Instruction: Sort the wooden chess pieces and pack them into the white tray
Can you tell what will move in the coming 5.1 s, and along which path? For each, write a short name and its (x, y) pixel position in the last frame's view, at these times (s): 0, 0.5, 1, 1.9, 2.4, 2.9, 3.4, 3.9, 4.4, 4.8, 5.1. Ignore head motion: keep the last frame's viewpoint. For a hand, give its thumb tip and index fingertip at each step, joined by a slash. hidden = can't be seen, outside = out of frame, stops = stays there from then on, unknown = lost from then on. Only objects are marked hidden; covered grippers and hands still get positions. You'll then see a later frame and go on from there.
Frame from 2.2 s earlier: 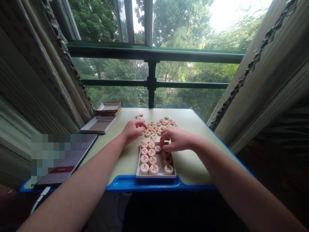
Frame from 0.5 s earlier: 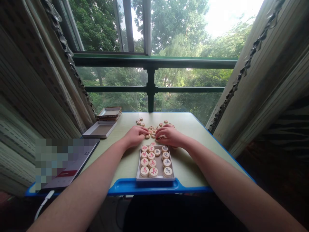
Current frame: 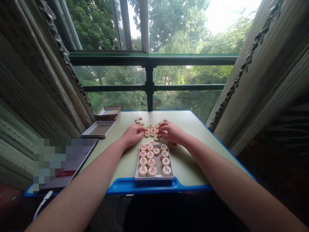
left hand: (143, 132)/(147, 131) (138, 129)/(141, 129) (140, 129)/(143, 128) (152, 130)/(152, 132) (147, 133)/(147, 129) (146, 133)/(149, 129) (139, 129)/(144, 126) (138, 130)/(142, 126) (134, 131)/(139, 125) (128, 126)/(133, 123) (130, 132)/(135, 129)

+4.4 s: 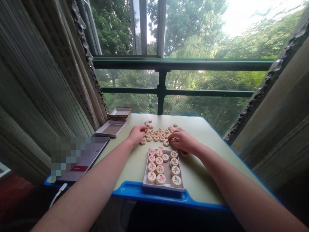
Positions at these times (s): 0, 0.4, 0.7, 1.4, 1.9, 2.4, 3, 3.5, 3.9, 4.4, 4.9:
left hand: (144, 133)/(149, 128) (138, 128)/(142, 126) (140, 134)/(145, 131) (144, 139)/(148, 135) (148, 136)/(148, 135) (153, 139)/(155, 137) (151, 137)/(155, 135) stops
right hand: (170, 141)/(168, 140) (171, 142)/(171, 140) (171, 141)/(172, 140) (174, 136)/(172, 133) (174, 137)/(172, 135) (176, 138)/(177, 131) (193, 140)/(192, 142) (190, 143)/(188, 140) (190, 142)/(188, 139) (188, 138)/(186, 134) (179, 137)/(175, 134)

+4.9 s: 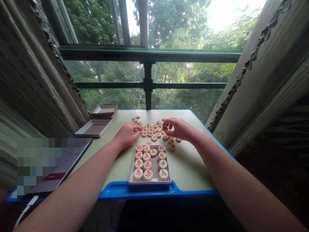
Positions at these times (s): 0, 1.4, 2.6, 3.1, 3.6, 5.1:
round wooden chess piece with black character: hidden (176, 130) (158, 136) (156, 134) (155, 133) (154, 150)
left hand: (140, 131)/(142, 131) (140, 132)/(141, 132) (155, 140)/(155, 136) (155, 138)/(155, 133) (154, 137)/(154, 132) (150, 136)/(152, 137)
right hand: (166, 131)/(163, 128) (178, 133)/(176, 128) (160, 140)/(159, 136) (157, 138)/(156, 134) (157, 137)/(156, 133) (155, 151)/(154, 149)

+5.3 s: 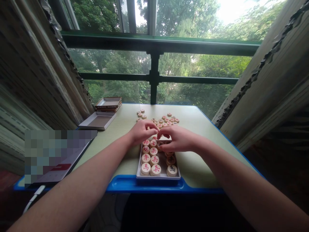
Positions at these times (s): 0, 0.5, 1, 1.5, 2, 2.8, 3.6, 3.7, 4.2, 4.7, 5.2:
round wooden chess piece with black character: hidden hidden hidden hidden hidden hidden hidden hidden hidden (164, 119) (157, 120)
left hand: (156, 131)/(158, 132) (153, 128)/(157, 130) (152, 128)/(157, 130) (147, 126)/(152, 125) (150, 129)/(152, 128) (150, 128)/(151, 126) (143, 122)/(146, 121) (143, 122)/(146, 121) (147, 125)/(149, 125) (147, 123)/(149, 123) (157, 125)/(156, 121)
right hand: (161, 147)/(158, 141) (161, 151)/(156, 140) (163, 150)/(156, 141) (167, 130)/(163, 129) (167, 131)/(165, 128) (166, 125)/(163, 123) (164, 123)/(163, 123) (164, 124)/(162, 123) (165, 125)/(163, 124) (167, 123)/(163, 120) (159, 124)/(157, 118)

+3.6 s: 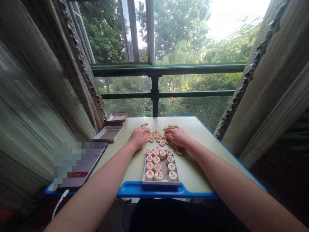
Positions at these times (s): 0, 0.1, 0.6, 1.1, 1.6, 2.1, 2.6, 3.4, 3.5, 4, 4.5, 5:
round wooden chess piece with black character: hidden hidden hidden (165, 130) (159, 132) stops
left hand: (146, 134)/(149, 133) (147, 133)/(149, 133) (150, 136)/(152, 136) (150, 135)/(152, 134) (158, 136)/(158, 133) stops
right hand: (165, 134)/(164, 134) (165, 134)/(164, 134) (166, 135)/(164, 135) (168, 133)/(164, 132) (160, 135)/(158, 130) (159, 136)/(161, 132) (158, 136)/(162, 135) (161, 134)/(159, 132) (160, 133)/(159, 132) (159, 133)/(157, 130) stops

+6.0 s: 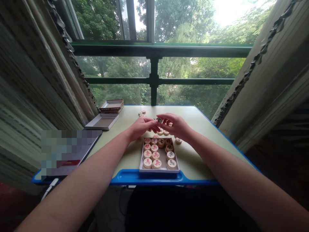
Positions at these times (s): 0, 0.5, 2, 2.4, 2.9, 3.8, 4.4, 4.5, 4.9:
round wooden chess piece with black character: (160, 121) (161, 123) (161, 148) (161, 151) (161, 150) (160, 148) (160, 149) stops
left hand: (161, 121)/(161, 127) (161, 121)/(162, 127) (158, 118)/(158, 125) (158, 118)/(158, 125) (157, 117)/(157, 124) stops
right hand: (159, 124)/(156, 118) (161, 124)/(161, 123) (164, 152)/(162, 148) (166, 154)/(162, 149) (165, 152)/(161, 148) (166, 152)/(161, 148) (164, 151)/(161, 149) (165, 149)/(162, 150) (166, 150)/(163, 154)

